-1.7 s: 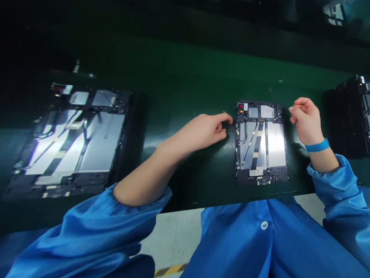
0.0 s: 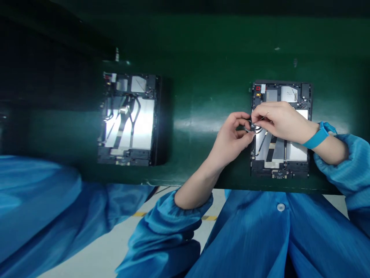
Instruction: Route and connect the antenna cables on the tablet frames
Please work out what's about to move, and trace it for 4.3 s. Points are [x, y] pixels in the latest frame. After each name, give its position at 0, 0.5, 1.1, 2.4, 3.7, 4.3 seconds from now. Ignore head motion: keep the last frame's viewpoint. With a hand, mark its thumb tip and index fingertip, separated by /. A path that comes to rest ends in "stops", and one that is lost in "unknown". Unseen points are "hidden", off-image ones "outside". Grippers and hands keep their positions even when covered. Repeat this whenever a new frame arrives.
open black tablet frame with silver panel: [281, 129] [281, 129] [281, 129] [281, 129] hidden [121, 118]
left hand: [256, 136]/[249, 119] [255, 134]/[247, 120] [255, 123]/[248, 110] [259, 106]/[248, 96] unknown
right hand: [257, 121]/[255, 127] [256, 120]/[254, 126] [258, 110]/[253, 113] [266, 100]/[258, 96] [310, 161]/[311, 140] outside

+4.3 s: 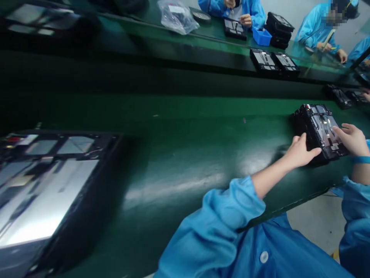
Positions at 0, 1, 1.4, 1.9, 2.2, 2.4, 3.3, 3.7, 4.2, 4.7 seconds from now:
open black tablet frame with silver panel: [325, 131] [240, 173] [239, 172] stops
left hand: [321, 150]/[306, 134] [221, 187]/[227, 190] [222, 186]/[227, 187] [185, 181]/[173, 170] [209, 164]/[210, 160] [213, 163]/[210, 160] [211, 157]/[211, 162] [209, 155]/[210, 160] [226, 165]/[225, 161] [227, 165]/[227, 156]
right hand: [331, 128]/[339, 129] [235, 135]/[243, 136] [228, 138]/[225, 138] [234, 151]/[226, 152] [238, 155]/[233, 156] [238, 157]/[234, 158] [240, 156]/[236, 155] [244, 145]/[242, 144] [250, 154]/[247, 152] [252, 149]/[253, 146]

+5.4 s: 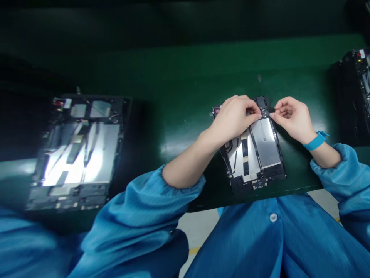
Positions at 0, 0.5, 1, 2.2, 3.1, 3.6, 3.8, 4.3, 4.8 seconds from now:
left hand: [258, 115]/[257, 118] [258, 114]/[259, 117] [260, 107]/[261, 111] [237, 105]/[238, 101] [224, 151]/[226, 149] [224, 153]/[226, 151] [225, 152]/[225, 151] [229, 164]/[222, 154] [232, 164]/[221, 159]
right hand: [270, 115]/[274, 111] [271, 114]/[281, 108] [266, 109]/[272, 101] [268, 114]/[271, 106] [230, 150]/[226, 149] [230, 152]/[226, 152] [231, 152]/[227, 152] [240, 156]/[238, 162] [230, 140]/[228, 149]

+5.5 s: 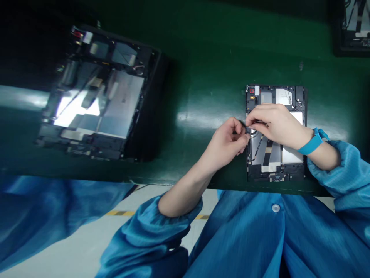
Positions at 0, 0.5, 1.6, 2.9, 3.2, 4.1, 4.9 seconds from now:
open black tablet frame with silver panel: [276, 134] [276, 134] [276, 134] [80, 99] [98, 98] stops
open black tablet frame with silver panel: [357, 19] [357, 19] [357, 19] hidden [274, 1] [277, 147] [275, 148]
left hand: [251, 139]/[238, 133] [248, 130]/[239, 120] [254, 108]/[237, 103] [123, 79]/[130, 59] [211, 103]/[211, 92] [244, 116]/[244, 114] [246, 120]/[247, 118]
right hand: [254, 122]/[247, 130] [251, 111]/[243, 114] [256, 99]/[246, 96] unknown

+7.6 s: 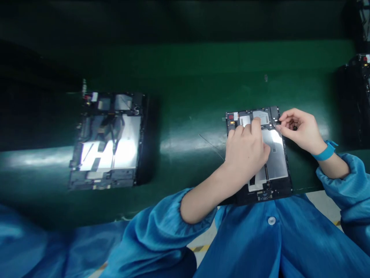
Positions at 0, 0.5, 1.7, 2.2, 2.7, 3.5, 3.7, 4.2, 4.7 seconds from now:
left hand: [257, 143]/[257, 125] [268, 127]/[269, 131] [269, 121]/[270, 126] [270, 122]/[271, 127] [272, 123]/[272, 128] [219, 178]/[228, 168] [228, 170]/[222, 144] [239, 173]/[232, 155] [236, 161]/[227, 153]
right hand: [276, 128]/[278, 122] [278, 128]/[281, 124] [274, 123]/[277, 116] [273, 126]/[278, 121] [276, 128]/[279, 123] [242, 171]/[239, 177] [247, 158]/[246, 165] [238, 146]/[237, 155] [237, 144]/[235, 154]

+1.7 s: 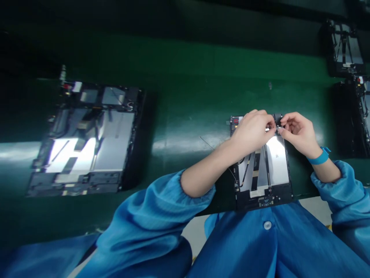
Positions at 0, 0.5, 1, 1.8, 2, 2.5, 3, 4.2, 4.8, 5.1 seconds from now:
left hand: [271, 127]/[271, 132] [272, 128]/[273, 133] [274, 129]/[273, 134] [223, 182]/[235, 172] [229, 174]/[225, 148] [240, 178]/[234, 159] [238, 166]/[229, 157] [235, 158]/[227, 149] [239, 138]/[227, 131] [238, 137]/[229, 131]
right hand: [277, 130]/[280, 123] [276, 132]/[281, 128] [278, 134]/[281, 130] [243, 176]/[242, 181] [250, 162]/[250, 170] [241, 150]/[240, 159] [240, 149]/[238, 159] [239, 138]/[235, 143] [245, 130]/[238, 126] [247, 130]/[240, 127]

